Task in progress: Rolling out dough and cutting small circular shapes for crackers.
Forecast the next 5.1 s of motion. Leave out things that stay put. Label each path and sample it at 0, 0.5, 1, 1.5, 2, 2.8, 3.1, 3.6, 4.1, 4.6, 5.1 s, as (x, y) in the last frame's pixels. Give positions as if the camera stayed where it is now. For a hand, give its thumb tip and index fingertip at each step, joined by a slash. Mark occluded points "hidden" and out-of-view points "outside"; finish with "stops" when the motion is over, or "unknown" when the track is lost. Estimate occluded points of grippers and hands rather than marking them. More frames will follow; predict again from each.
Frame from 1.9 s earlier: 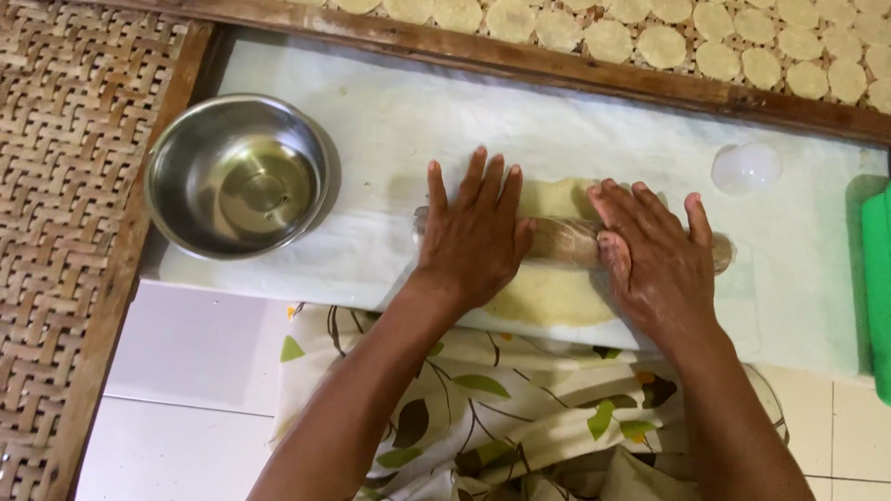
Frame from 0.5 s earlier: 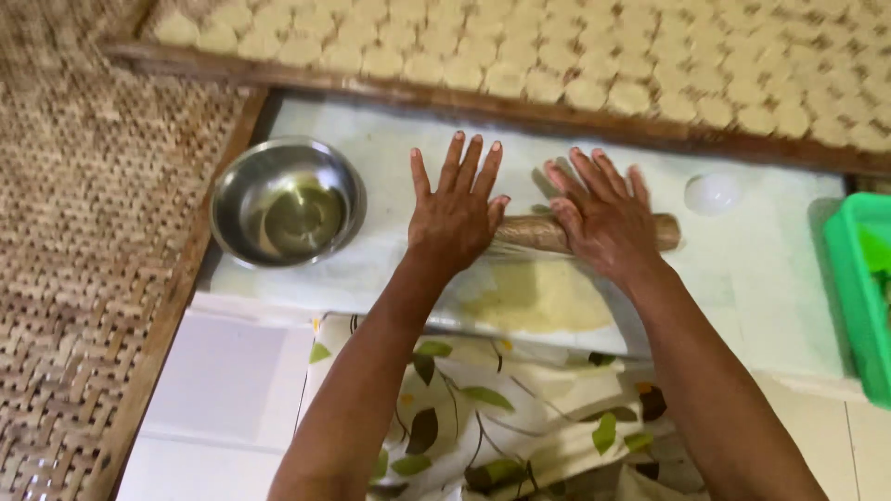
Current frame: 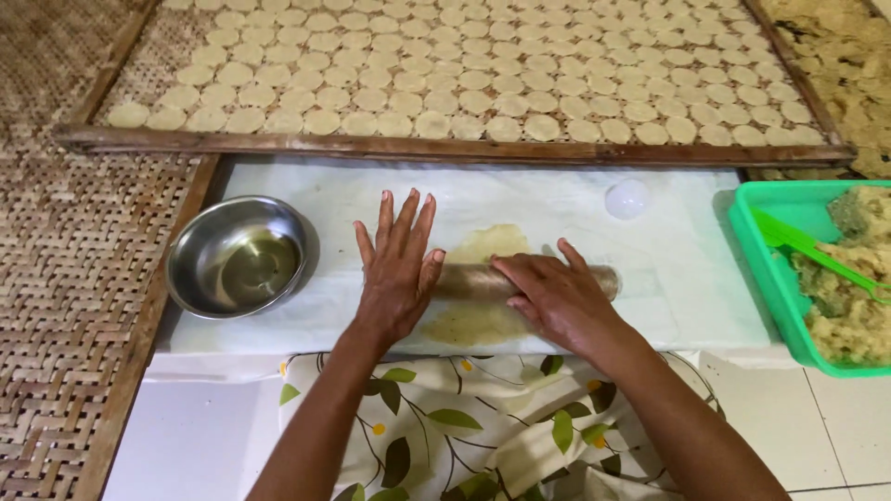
plastic-wrapped wooden rolling pin: (493, 281) (660, 227) (680, 251) (676, 278) stops
small white round plastic cutter: (626, 199) (626, 199) (626, 199) (607, 219) (481, 249) (471, 256) (470, 254) (475, 253) (534, 238) (513, 252) (509, 250)
left hand: (442, 252)/(432, 199) (512, 369)/(536, 334) (557, 413)/(580, 393) (544, 407)/(558, 389) (539, 404)/(553, 390) (474, 364)/(480, 349) (473, 359)/(479, 346) (469, 360)/(478, 344) (463, 366)/(472, 353) (470, 363)/(475, 364) (472, 365)/(478, 363)
right hand: (507, 302)/(495, 255) (659, 287)/(683, 238) (659, 249)/(675, 202) (602, 229)/(593, 197) (488, 270)/(464, 238) (476, 273)/(455, 243) (475, 270)/(454, 241) (478, 269)/(458, 238) (536, 250)/(519, 215) (516, 266)/(500, 233) (510, 266)/(494, 233)

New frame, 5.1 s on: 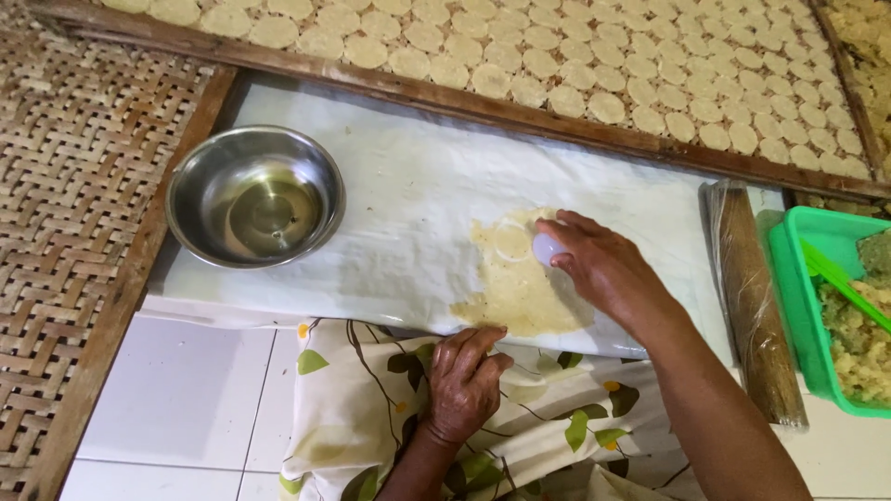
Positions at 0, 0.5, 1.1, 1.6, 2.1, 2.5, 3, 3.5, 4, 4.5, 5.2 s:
small white round plastic cutter: (550, 248) (552, 248) (553, 247) (519, 276) (509, 274) (510, 279) (524, 269) (568, 287) (554, 284) stops
left hand: (494, 362)/(502, 361) (499, 367)/(506, 364) (501, 369)/(509, 366) (496, 369)/(504, 368) (498, 367)/(505, 367) (502, 368)/(506, 371) (503, 371)/(507, 371) (506, 374)/(512, 373) stops
right hand: (550, 265)/(537, 226) (551, 266)/(537, 230) (555, 262)/(544, 222) (522, 295)/(506, 254) (512, 298)/(496, 255) (516, 298)/(490, 258) (531, 292)/(513, 253) (572, 304)/(556, 261) (556, 305)/(543, 261) (561, 311)/(534, 267) (560, 301)/(544, 260)

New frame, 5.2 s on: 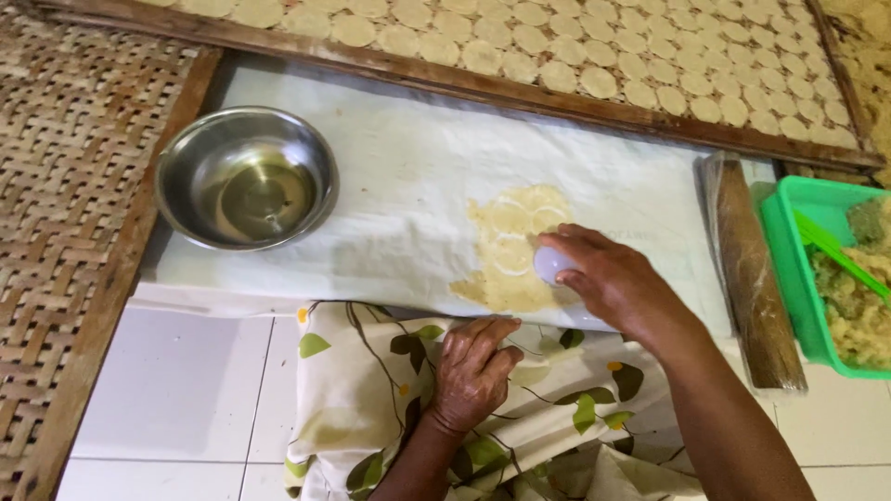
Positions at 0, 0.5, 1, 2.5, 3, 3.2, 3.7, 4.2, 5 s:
small white round plastic cutter: (553, 263) (511, 256) (507, 257) (560, 262) (549, 263) (546, 259) (548, 260) (635, 257) (649, 259)
right hand: (556, 276)/(538, 236) (517, 278)/(496, 230) (511, 280)/(488, 238) (567, 281)/(550, 241) (553, 282)/(536, 240) (550, 281)/(533, 237) (554, 280)/(537, 236) (637, 275)/(631, 228) (599, 313)/(584, 288)

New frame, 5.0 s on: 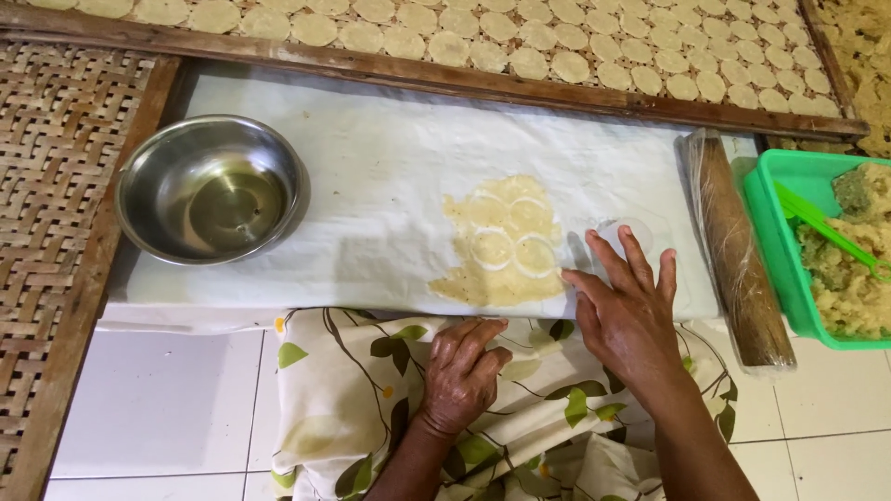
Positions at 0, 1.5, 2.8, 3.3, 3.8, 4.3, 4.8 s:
torn strip of yellow dough: (480, 288) (424, 272) (471, 142) (461, 149) (454, 152) (442, 156) (442, 140)
left hand: (494, 356)/(502, 356) (406, 275)/(407, 257) (436, 162)/(456, 135) (472, 211)/(471, 172) (468, 219)/(469, 176) (447, 201)/(454, 178) (482, 177)/(481, 171)
right hand: (584, 304)/(568, 279) (587, 275)/(570, 246) (609, 289)/(591, 264) (603, 283)/(587, 259) (605, 285)/(588, 261) (598, 287)/(582, 263) (520, 206)/(508, 160)

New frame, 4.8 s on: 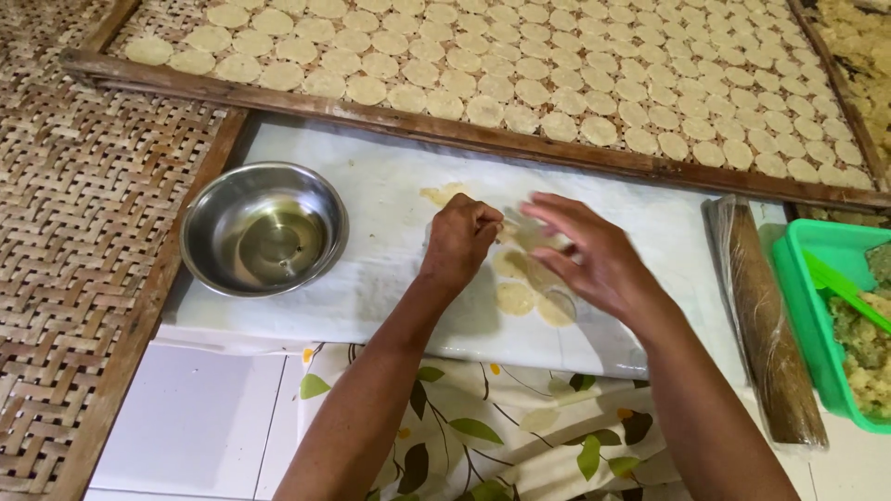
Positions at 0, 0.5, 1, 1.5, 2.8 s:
torn strip of yellow dough: (454, 198) (507, 204) (521, 202) stops
ragged yellow dough trimming: (542, 233) (550, 223) (565, 224) (579, 225) (596, 261)
left hand: (496, 225)/(496, 220) (499, 202)/(503, 177) (497, 207)/(504, 181) (494, 208)/(501, 184) (482, 206)/(488, 180)
right hand: (529, 254)/(518, 212) (556, 212)/(549, 190) (532, 240)/(515, 227) (594, 226)/(594, 217) (623, 259)/(624, 246)

